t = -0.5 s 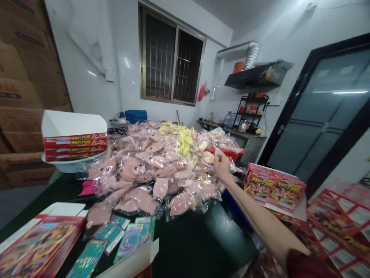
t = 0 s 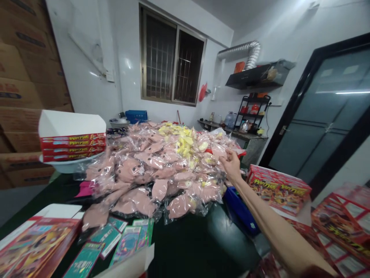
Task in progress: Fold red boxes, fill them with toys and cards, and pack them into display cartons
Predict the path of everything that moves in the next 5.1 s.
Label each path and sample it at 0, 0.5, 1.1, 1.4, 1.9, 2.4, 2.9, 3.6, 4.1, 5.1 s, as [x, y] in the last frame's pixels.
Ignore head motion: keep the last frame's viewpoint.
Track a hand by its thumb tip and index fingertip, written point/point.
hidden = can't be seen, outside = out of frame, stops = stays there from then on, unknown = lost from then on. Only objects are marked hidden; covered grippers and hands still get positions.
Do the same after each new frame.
red printed toy box: [132, 267] outside outside outside outside outside outside outside outside outside
bagged pink toy: [220, 155] [211, 185] [194, 241] [206, 241] outside outside outside outside outside hidden
left hand: [125, 230]/[118, 218] outside outside outside outside outside outside outside outside outside

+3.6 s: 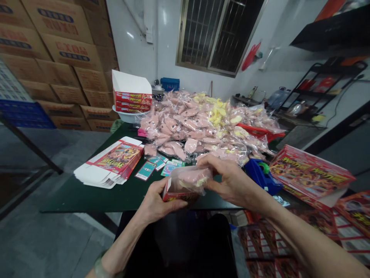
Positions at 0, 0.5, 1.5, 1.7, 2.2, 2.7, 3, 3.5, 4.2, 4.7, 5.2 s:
red printed toy box: [179, 193] [178, 191] [179, 190] [160, 188] [166, 211] [164, 206] [145, 231] [135, 213] [125, 194] [166, 185] [163, 186]
bagged pink toy: [192, 179] [185, 175] hidden hidden hidden hidden hidden hidden hidden hidden hidden
teal trading cards: [146, 170] [146, 170] [146, 170] [146, 170] [146, 170] [146, 170] [146, 173] [155, 198] [186, 158] [171, 172] hidden
left hand: [185, 202]/[183, 187] [183, 202]/[183, 190] [183, 197]/[178, 187] [163, 192]/[155, 189] [161, 224]/[159, 208] [161, 220]/[156, 205] [140, 248]/[139, 225] unknown
right hand: [206, 178]/[198, 167] [187, 199]/[186, 188] [192, 197]/[188, 185] [222, 184]/[219, 183] [170, 178]/[172, 170] [175, 171]/[170, 170] [149, 172]/[148, 171] [150, 214]/[151, 209] [194, 150]/[197, 142] [189, 172]/[184, 167] [172, 190]/[169, 179]

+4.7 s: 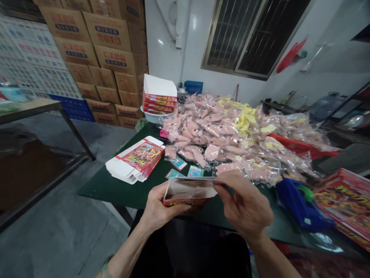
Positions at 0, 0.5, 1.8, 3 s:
red printed toy box: [188, 193] [186, 195] [198, 194] [193, 199]
left hand: [188, 206]/[186, 191] [192, 210]/[189, 191] [188, 182]/[186, 175] [186, 183]/[190, 186]
right hand: [219, 186]/[216, 182] [197, 202]/[194, 189] [217, 197]/[218, 186] [215, 199]/[209, 190]

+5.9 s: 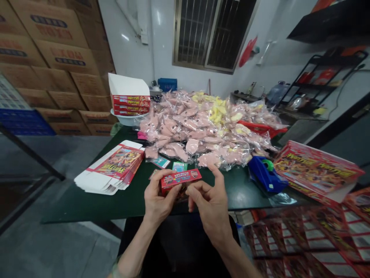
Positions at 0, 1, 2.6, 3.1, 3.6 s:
red printed toy box: [181, 185] [182, 185] [328, 172] hidden hidden
red printed toy box: [117, 162] [117, 162] [117, 162] [117, 162] [111, 168]
left hand: [178, 184]/[171, 173] [185, 182]/[186, 174] unknown
right hand: [190, 185]/[207, 163] [196, 196]/[203, 173] [331, 169]/[332, 158] [186, 151]/[180, 148] [114, 149]/[123, 144]

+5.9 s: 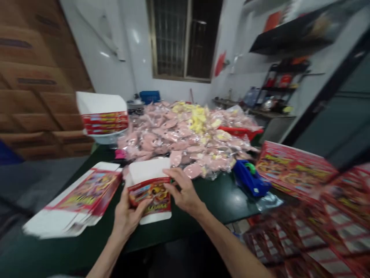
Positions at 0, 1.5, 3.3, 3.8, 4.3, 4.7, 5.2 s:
red printed toy box: [150, 195] [146, 215] hidden hidden [151, 210] [146, 219] [143, 219]
left hand: [144, 201]/[129, 184] [133, 212]/[140, 205] unknown
right hand: [165, 184]/[160, 172] [169, 201]/[164, 194] [262, 171]/[263, 173] [266, 179]/[265, 179] [267, 188]/[267, 192] [175, 214]/[189, 181] [151, 213]/[169, 186]

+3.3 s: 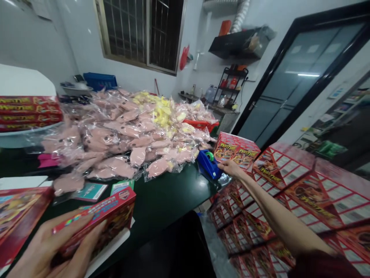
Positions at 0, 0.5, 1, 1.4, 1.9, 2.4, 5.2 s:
red printed toy box: hidden hidden [103, 227] [97, 238] [95, 238] [91, 243] [87, 264]
right hand: [220, 158]/[220, 160] [222, 165]/[222, 165] [223, 172]/[223, 175] [131, 225]/[150, 182] [98, 233]/[127, 192] [103, 232]/[126, 195] [162, 140]/[169, 144]

